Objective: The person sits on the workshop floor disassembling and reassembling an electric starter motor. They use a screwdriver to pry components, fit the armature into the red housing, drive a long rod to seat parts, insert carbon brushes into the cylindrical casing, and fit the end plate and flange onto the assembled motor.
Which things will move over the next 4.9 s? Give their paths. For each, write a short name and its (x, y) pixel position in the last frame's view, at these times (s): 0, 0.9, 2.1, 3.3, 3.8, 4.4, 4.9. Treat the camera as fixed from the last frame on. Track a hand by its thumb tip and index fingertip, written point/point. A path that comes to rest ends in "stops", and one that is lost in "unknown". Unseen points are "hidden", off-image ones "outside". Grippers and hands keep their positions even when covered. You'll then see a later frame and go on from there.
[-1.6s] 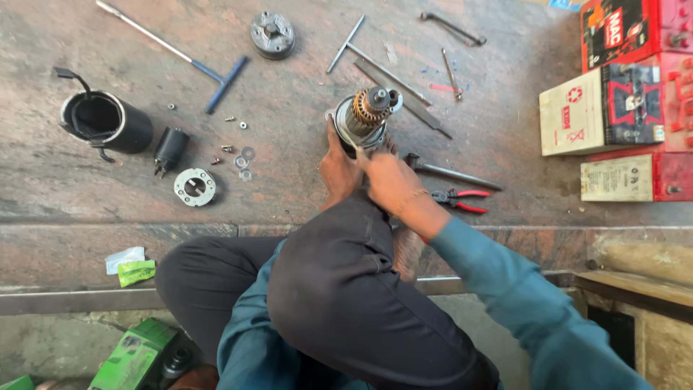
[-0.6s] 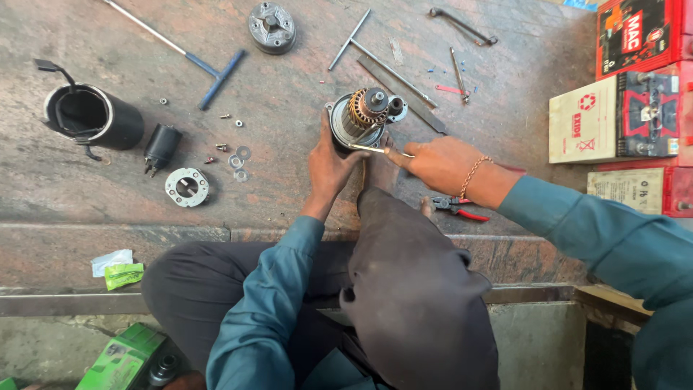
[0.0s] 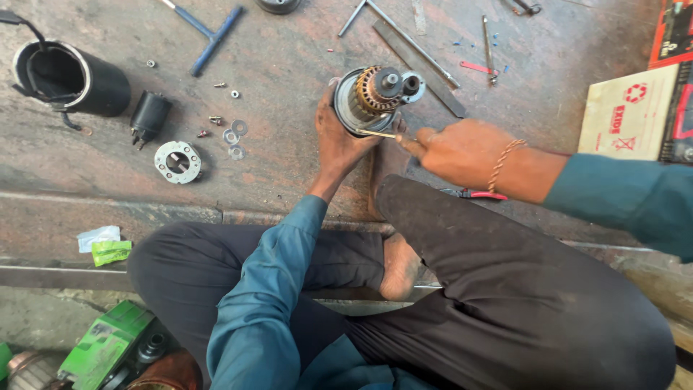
red-handled screwdriver: (417, 141) (457, 129) (467, 111) (459, 74) (414, 89) (420, 91) (416, 95)
left hand: (393, 129)/(331, 77) (375, 132)/(336, 60) (373, 137)/(338, 63) stops
right hand: (440, 157)/(400, 136) (457, 146)/(417, 120) (436, 119)/(430, 121) (422, 104)/(432, 105) (379, 112)/(383, 101) (425, 88)/(434, 87) (419, 94)/(414, 91)

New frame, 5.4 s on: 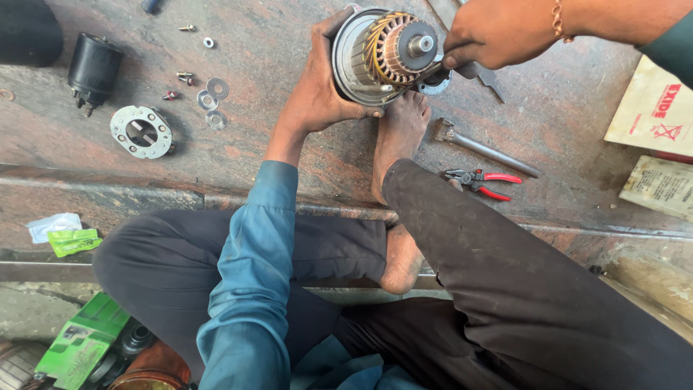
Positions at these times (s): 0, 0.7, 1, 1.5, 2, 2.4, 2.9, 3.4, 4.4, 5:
starter motor armature with red housing: (381, 55) (382, 55) (382, 54) (382, 54) (375, 64) (382, 55) (393, 50) (396, 53) (394, 55) (413, 68)
red-handled screwdriver: (435, 66) (445, 47) (442, 38) (438, 22) outside (524, 153) (473, 143) (462, 127) (442, 140) (421, 126)
left hand: (383, 122)/(346, 10) (383, 119)/(343, 10) (382, 120)/(344, 7) (382, 118)/(347, 8) (395, 111)/(324, 33) (423, 71)/(352, 95) (356, 109)/(320, 45) (362, 99)/(321, 13) (363, 95)/(331, 85) (411, 105)/(415, 101)
right hand: (449, 66)/(457, 65) (456, 50)/(467, 42) (400, 66)/(402, 54) (392, 95)/(394, 81) outside (530, 167)/(523, 152) (450, 141)/(436, 132) (463, 132)/(448, 120) (441, 145)/(435, 139) (434, 137)/(433, 129)

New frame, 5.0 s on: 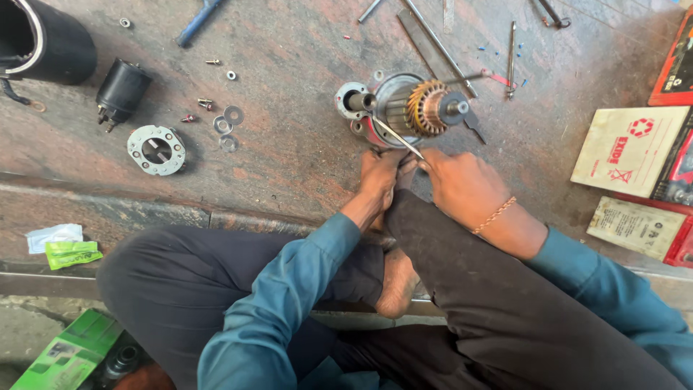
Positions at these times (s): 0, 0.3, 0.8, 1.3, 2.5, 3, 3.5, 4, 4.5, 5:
starter motor armature with red housing: (412, 109) (409, 102) (398, 110) (394, 108) (337, 52) (331, 49) (313, 41) stops
red-handled screwdriver: (422, 158) (434, 173) (551, 167) (528, 154) stops
left hand: (408, 142)/(412, 138) (408, 138)/(415, 131) (349, 157)/(337, 141) (352, 142)/(320, 54) (300, 121)/(282, 118) (209, 113)/(195, 100) (78, 111)/(55, 121) (111, 88)/(104, 93) (115, 95)/(104, 97) (102, 97)/(97, 102)
right hand: (431, 169)/(430, 163) (439, 186)/(438, 176) (538, 168)/(529, 161) (407, 140)/(413, 115) (342, 110)/(382, 53) (350, 97)/(368, 44) (349, 73)/(330, 12) (348, 70)/outside (369, 44)/outside (374, 23)/outside

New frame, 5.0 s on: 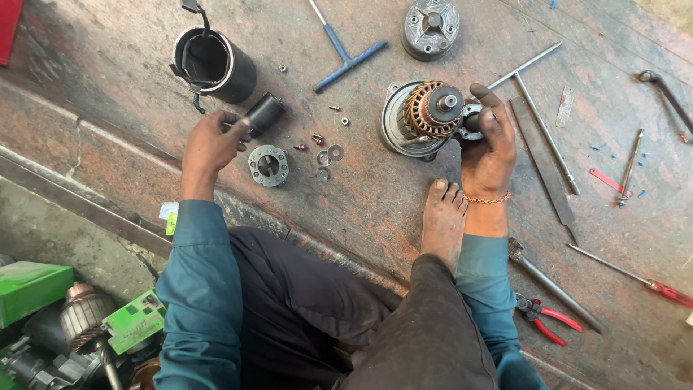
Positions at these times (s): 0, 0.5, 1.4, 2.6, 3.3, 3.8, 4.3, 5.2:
black cylindrical solenoid: (262, 115) (262, 115) (269, 119) (424, 209) (494, 171) (568, 101) (530, 94) (504, 104)
left hand: (245, 122)/(240, 123) (252, 134)/(237, 110) (274, 140)/(251, 112) (415, 185)/(398, 188) (449, 182)/(453, 117) (454, 181)/(464, 121) (460, 183)/(466, 119) (457, 184)/(457, 135)
right hand: (488, 115)/(478, 89) (501, 114)/(478, 93) (495, 114)/(475, 103) (419, 225)/(427, 182) (525, 183)/(490, 147) (572, 112)/(570, 79) (502, 112)/(544, 73) (478, 129)/(532, 75)

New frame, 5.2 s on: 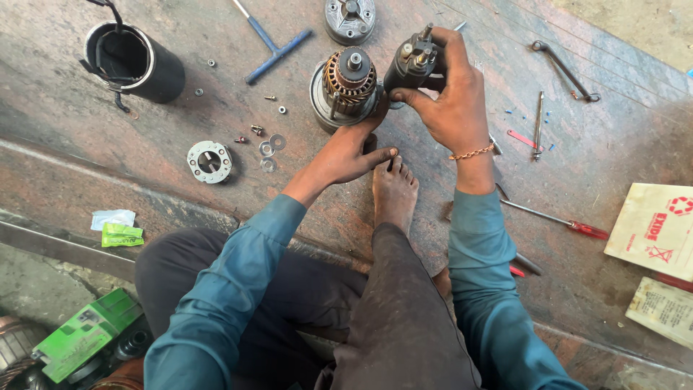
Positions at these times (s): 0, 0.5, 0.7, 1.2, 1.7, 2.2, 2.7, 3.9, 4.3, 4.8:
starter motor armature with red housing: (346, 87) (345, 89) (345, 89) (344, 89) (336, 74) (337, 85) (317, 62) (329, 165) (331, 174) (326, 176)
black cylindrical solenoid: (412, 67) (407, 78) (404, 84) (403, 84) (394, 64) (393, 79) hidden hidden hidden hidden
small silver screw: (270, 97) (270, 97) (270, 97) (270, 97) (270, 97) (270, 97) (270, 97) (270, 97) (263, 102) (254, 108)
left hand: (391, 152)/(384, 108) (370, 213)/(376, 196) (317, 168)/(297, 163) (282, 105)/(272, 96) (412, 81)/(401, 71) (390, 110)/(380, 97) (363, 102)/(356, 82) (330, 196)/(313, 158) (334, 202)/(319, 163) (330, 202)/(315, 169)
right hand: (395, 93)/(427, 36) (396, 105)/(419, 50) (393, 110)/(415, 61) (392, 109)/(416, 61) (370, 110)/(384, 87) (366, 96)/(390, 64) (346, 134)/(373, 89) (349, 195)/(341, 156) (275, 96)/(256, 89) (249, 106)/(240, 94)

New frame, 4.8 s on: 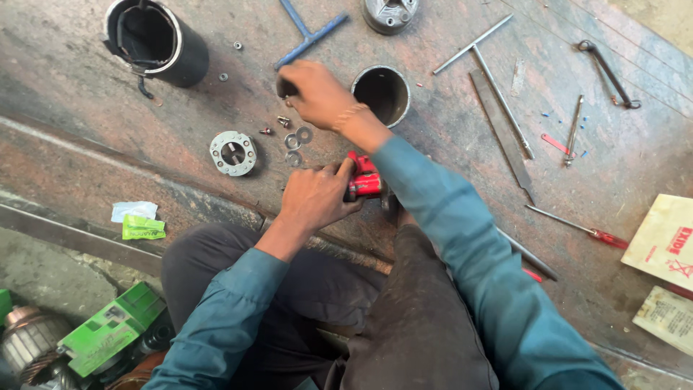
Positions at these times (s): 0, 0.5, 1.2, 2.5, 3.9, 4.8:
starter motor armature with red housing: (361, 177) (361, 179) (368, 185) (353, 191) stops
black cylindrical solenoid: hidden hidden (352, 201) (350, 226) stops
small silver screw: (286, 99) (370, 171) (371, 180) (371, 214) stops
left hand: (361, 203)/(346, 167) (365, 208)/(338, 170) (361, 217)/(343, 182) (359, 242)/(343, 208) (346, 237)/(338, 208) (367, 240)/(348, 205)
right hand: (282, 98)/(275, 85) (374, 172)/(375, 156) (371, 172)/(382, 153) (378, 214)/(369, 203) stops

